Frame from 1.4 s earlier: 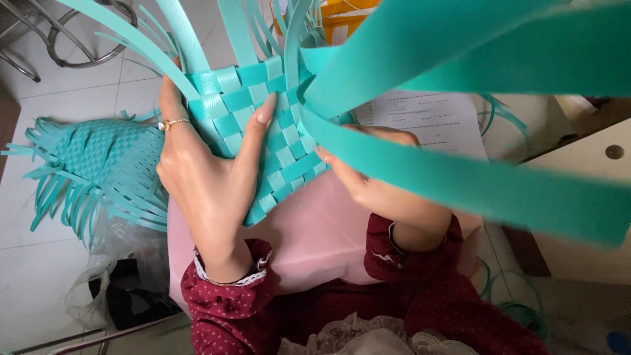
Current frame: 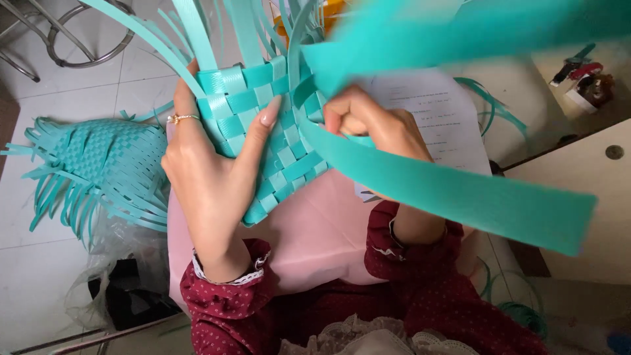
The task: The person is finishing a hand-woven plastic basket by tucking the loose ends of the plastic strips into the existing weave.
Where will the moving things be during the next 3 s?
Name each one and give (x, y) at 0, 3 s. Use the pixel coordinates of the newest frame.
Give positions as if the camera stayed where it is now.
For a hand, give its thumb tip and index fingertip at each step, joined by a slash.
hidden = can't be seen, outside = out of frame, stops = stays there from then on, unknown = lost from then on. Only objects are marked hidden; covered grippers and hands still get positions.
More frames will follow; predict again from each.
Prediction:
left hand: (272, 108)/(192, 65) (262, 94)/(166, 69)
right hand: (335, 133)/(331, 128) (328, 111)/(365, 140)

